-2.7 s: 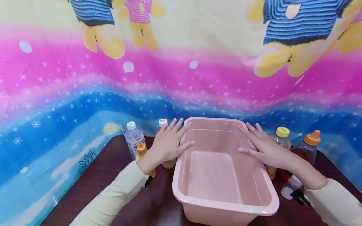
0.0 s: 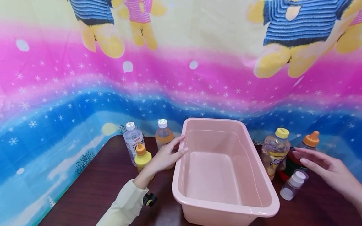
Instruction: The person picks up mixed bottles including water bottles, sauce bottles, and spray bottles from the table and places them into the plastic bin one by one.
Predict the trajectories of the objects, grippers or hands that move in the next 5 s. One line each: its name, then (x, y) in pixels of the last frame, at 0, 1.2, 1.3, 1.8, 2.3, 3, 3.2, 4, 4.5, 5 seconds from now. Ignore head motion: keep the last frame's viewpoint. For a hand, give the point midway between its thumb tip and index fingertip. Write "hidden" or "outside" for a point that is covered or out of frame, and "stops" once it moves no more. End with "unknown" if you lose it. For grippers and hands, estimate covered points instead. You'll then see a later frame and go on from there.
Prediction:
small clear spray bottle with white top: (293, 185) (293, 185) (293, 185) (293, 185) (293, 185) (293, 185) (293, 185) (294, 182) (298, 177) (299, 172)
right hand: (301, 155) (302, 162) (302, 163) (300, 167) (298, 171) (300, 172) (299, 173) (302, 171) (305, 167) (307, 161)

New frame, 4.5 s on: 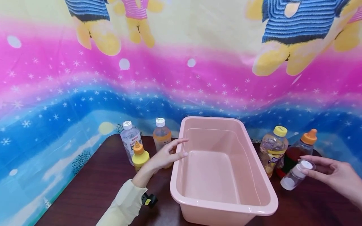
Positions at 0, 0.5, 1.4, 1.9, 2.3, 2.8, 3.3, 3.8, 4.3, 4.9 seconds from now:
small clear spray bottle with white top: (296, 175) (297, 171) (304, 162) (303, 156) (302, 152) (296, 147) (287, 145) (280, 146) (272, 150) (264, 155)
right hand: (303, 165) (305, 159) (316, 144) (316, 135) (314, 130) (309, 126) (300, 122) (292, 125) (283, 130) (273, 136)

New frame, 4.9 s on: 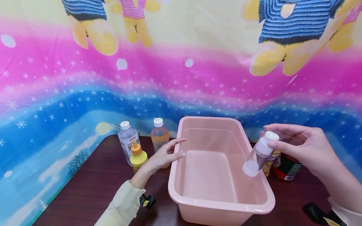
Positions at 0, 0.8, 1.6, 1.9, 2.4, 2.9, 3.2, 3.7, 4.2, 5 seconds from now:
small clear spray bottle with white top: (261, 154) (254, 162) (249, 168) (247, 170) (245, 173) (242, 175) (240, 177) (238, 179) (236, 184) (235, 189)
right hand: (270, 135) (262, 144) (255, 152) (253, 154) (249, 159) (246, 164) (244, 166) (240, 170) (237, 176) (232, 185)

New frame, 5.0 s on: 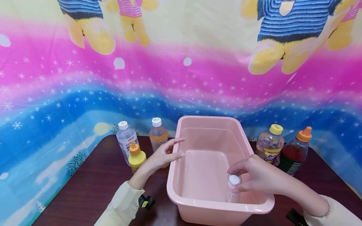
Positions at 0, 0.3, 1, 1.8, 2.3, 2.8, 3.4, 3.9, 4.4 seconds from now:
small clear spray bottle with white top: (234, 189) (233, 191) (234, 193) (237, 194) stops
right hand: (231, 185) (230, 189) (232, 196) (235, 197) (235, 190) (242, 178) (253, 162) (262, 151) (270, 143)

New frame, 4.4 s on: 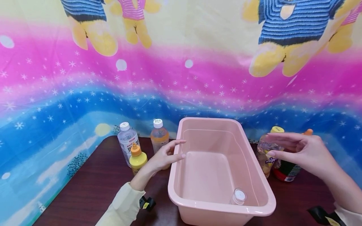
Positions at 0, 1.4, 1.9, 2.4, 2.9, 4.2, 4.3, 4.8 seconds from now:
right hand: (271, 144) (286, 133) (289, 132) (289, 131) (286, 131) (280, 129) stops

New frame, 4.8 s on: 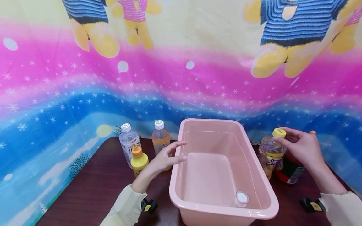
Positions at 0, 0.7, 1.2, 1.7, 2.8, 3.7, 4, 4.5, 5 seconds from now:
clear drink bottle with yellow cap: (271, 153) (274, 152) (278, 148) (283, 144) (292, 138) (301, 132) (304, 130) (304, 128) (299, 126)
right hand: (281, 131) (285, 130) (294, 126) (304, 121) (317, 115) (337, 106) (342, 106) (343, 104) (340, 103)

